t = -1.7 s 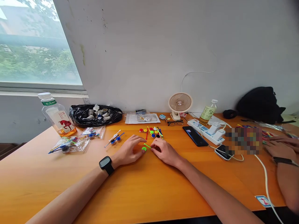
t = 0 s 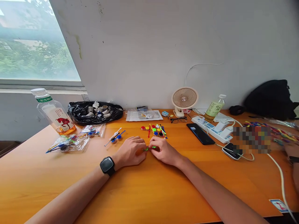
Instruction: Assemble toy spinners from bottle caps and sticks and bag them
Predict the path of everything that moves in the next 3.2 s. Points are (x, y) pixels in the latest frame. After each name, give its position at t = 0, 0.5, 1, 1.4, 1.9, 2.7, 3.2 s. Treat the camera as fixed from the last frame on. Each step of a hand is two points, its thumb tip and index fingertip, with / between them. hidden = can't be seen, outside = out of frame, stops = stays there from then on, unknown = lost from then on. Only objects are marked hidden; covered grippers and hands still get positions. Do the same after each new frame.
red plastic stick: (149, 132) (149, 132) (149, 132) (149, 132) (149, 131) (151, 121) (147, 123)
left hand: (145, 153)/(147, 153) (138, 139)/(142, 136) (134, 136)/(137, 135) (134, 140)/(140, 140) stops
right hand: (151, 148)/(149, 151) (153, 136)/(150, 141) (157, 133)/(155, 136) (157, 135)/(154, 135) (151, 128)/(150, 131) (153, 123)/(152, 126) (150, 126)/(146, 126)

